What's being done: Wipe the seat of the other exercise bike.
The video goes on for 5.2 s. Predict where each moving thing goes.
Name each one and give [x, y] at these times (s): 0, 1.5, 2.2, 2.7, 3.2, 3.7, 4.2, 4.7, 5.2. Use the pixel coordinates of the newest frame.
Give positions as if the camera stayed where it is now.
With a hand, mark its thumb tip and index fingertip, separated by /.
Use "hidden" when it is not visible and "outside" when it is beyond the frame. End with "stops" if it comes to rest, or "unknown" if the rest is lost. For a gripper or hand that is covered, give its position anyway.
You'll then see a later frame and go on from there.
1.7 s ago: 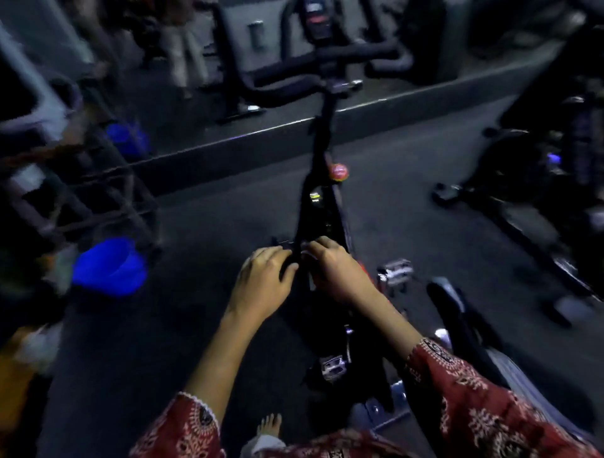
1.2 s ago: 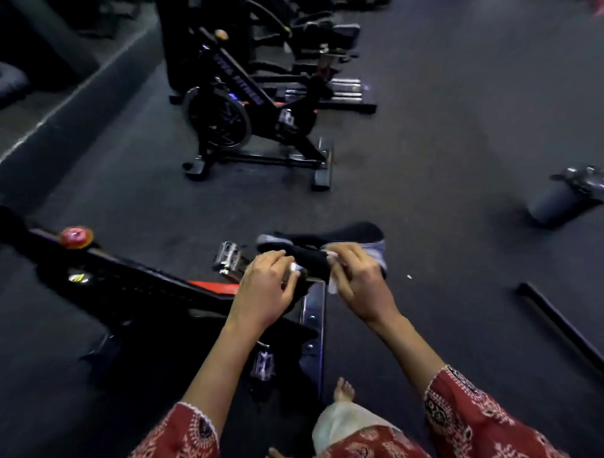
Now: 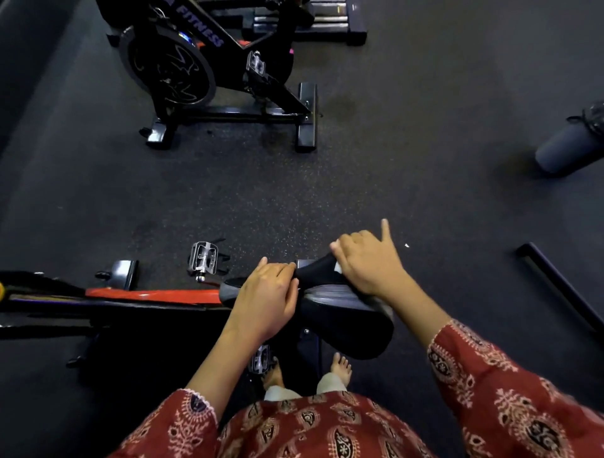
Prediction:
white cleaning wipe: [339, 267] [338, 291] [277, 293] [280, 275] [273, 279] [359, 255] [371, 294] [364, 317] [331, 296]
left hand: [292, 280]/[288, 270] [309, 289]/[305, 264] [248, 303]/[244, 279] [229, 305]/[223, 286] [235, 302]/[230, 282] [335, 302]/[328, 272] [359, 304]/[350, 268] [356, 308]/[349, 270] [326, 312]/[328, 276]
right hand: [335, 249]/[344, 248] [347, 306]/[345, 276] [279, 270]/[286, 276] [272, 272]/[278, 277] [269, 271]/[285, 261] [362, 248]/[366, 249] [375, 285]/[391, 271] [370, 306]/[375, 278] [334, 307]/[338, 286]

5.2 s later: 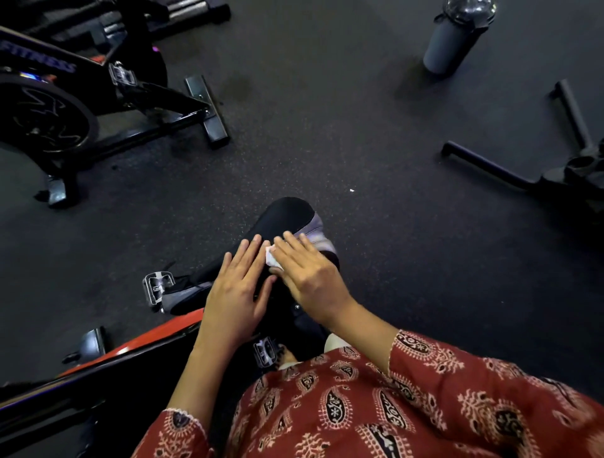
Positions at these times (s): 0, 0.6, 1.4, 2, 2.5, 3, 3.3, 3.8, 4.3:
white cleaning wipe: [273, 258] [316, 260] [311, 248] [328, 274] [237, 291] [238, 288] [294, 294] [313, 284] [295, 284]
left hand: [272, 274]/[263, 241] [262, 281]/[246, 251] [288, 276]/[277, 246] [274, 291]/[272, 254] [225, 311]/[223, 281] [222, 310]/[222, 282] [224, 311]/[223, 281] [229, 312]/[223, 282] [265, 305]/[254, 273]
right hand: [279, 265]/[275, 246] [324, 257]/[311, 234] [315, 240]/[321, 224] [326, 282]/[345, 254] [272, 306]/[247, 285] [253, 287]/[236, 266] [297, 298]/[295, 268] [321, 291]/[314, 272] [306, 290]/[298, 266]

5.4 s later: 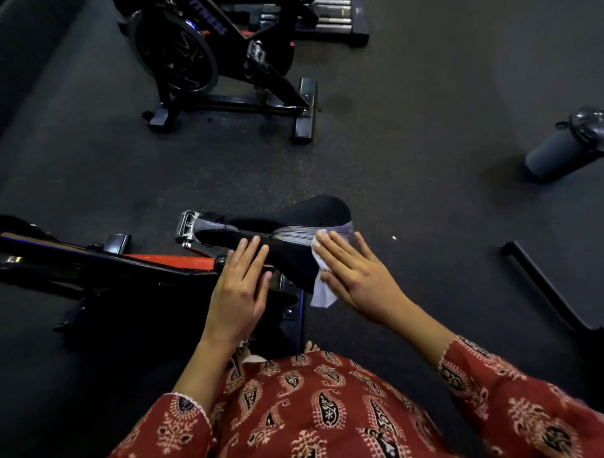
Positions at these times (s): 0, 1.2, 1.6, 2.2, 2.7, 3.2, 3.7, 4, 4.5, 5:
white cleaning wipe: [322, 271] hidden hidden [253, 236] [337, 232] [321, 286] [254, 229] [264, 229] [233, 224] [199, 219]
left hand: [267, 271]/[261, 244] [202, 220]/[204, 211] [201, 220]/[204, 211] [225, 219]/[228, 219] [306, 239]/[307, 220] [311, 257]/[329, 238] [218, 240]/[242, 225] [198, 237]/[211, 224] [192, 237]/[200, 222] [184, 228]/[195, 215]
right hand: [325, 263]/[321, 237] [219, 215]/[230, 220] [269, 208]/[280, 215] [250, 211]/[265, 223] [336, 219]/[353, 218] [327, 274]/[358, 267] [234, 252]/[253, 228] [243, 239]/[264, 226] [218, 230]/[219, 208] [201, 226]/[217, 203]

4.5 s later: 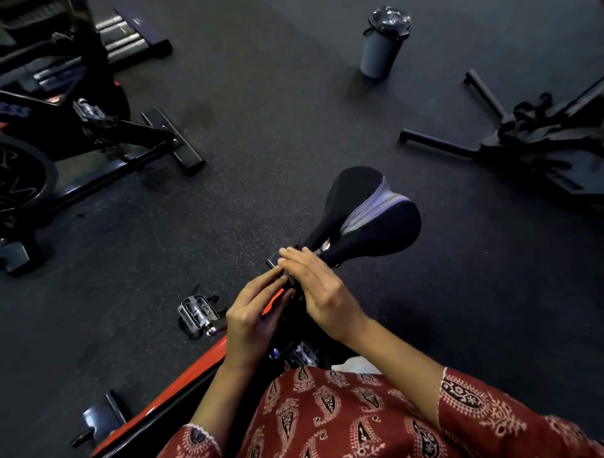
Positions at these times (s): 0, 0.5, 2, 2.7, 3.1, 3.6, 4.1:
white cleaning wipe: [312, 250] [285, 271] [402, 203] [363, 214] [339, 201] [330, 191] hidden
left hand: [289, 292]/[282, 274] [277, 291]/[270, 273] [370, 220]/[342, 200] [354, 230]/[326, 218] [350, 236]/[325, 222] [353, 231]/[324, 223] [349, 238]/[324, 223]
right hand: [304, 265]/[291, 247] [295, 273]/[285, 245] [405, 192]/[393, 193] [388, 236]/[364, 220] [363, 231]/[341, 213] [349, 218]/[329, 204] [336, 201]/[321, 198]

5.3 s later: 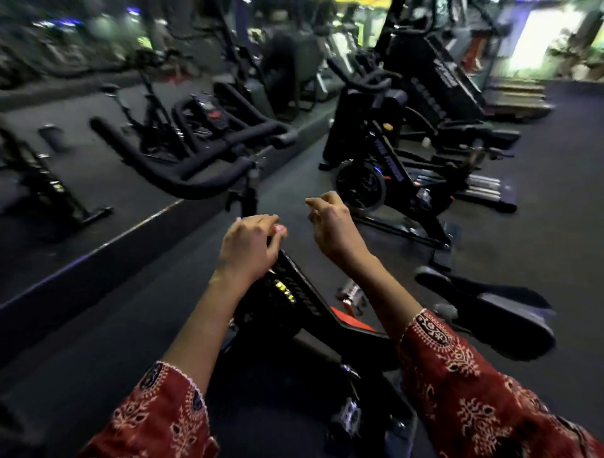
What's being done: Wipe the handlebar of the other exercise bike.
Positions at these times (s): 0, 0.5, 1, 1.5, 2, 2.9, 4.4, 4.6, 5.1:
white cleaning wipe: hidden hidden hidden hidden hidden hidden [207, 175] [245, 168] [216, 188]
left hand: [281, 234]/[273, 222] [147, 213]/[139, 198] [95, 147]/[95, 140] [89, 126]/[97, 114] [105, 132]/[112, 119] [174, 173]/[181, 167] [185, 173]/[183, 168] stops
right hand: [319, 220]/[310, 202] [181, 187]/[174, 179] [121, 131]/[119, 123] [101, 123]/[114, 121] [115, 134]/[128, 126] [214, 175]/[219, 174] [206, 192]/[205, 179] [244, 167]/[252, 159] [216, 171]/[221, 177]

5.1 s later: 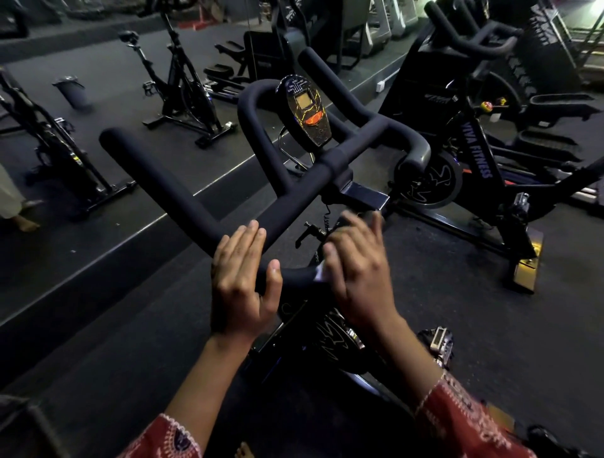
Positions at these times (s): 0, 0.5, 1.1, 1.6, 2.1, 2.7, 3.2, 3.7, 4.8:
white cleaning wipe: [321, 273] hidden hidden hidden [128, 158] [142, 135] [190, 180] [244, 230] [288, 205]
left hand: [270, 253]/[256, 228] [270, 253]/[256, 228] [152, 213]/[151, 198] [94, 140]/[101, 123] [103, 145]/[98, 122] [70, 143]/[97, 124] [111, 169]/[117, 147] [221, 246]/[225, 226] [249, 256]/[228, 236]
right hand: [326, 247]/[323, 244] [294, 274]/[296, 258] [213, 213]/[216, 199] [138, 172]/[133, 138] [114, 134]/[130, 148] [146, 182]/[141, 150] [162, 205]/[175, 168] [249, 277]/[236, 246] [284, 209]/[272, 189]

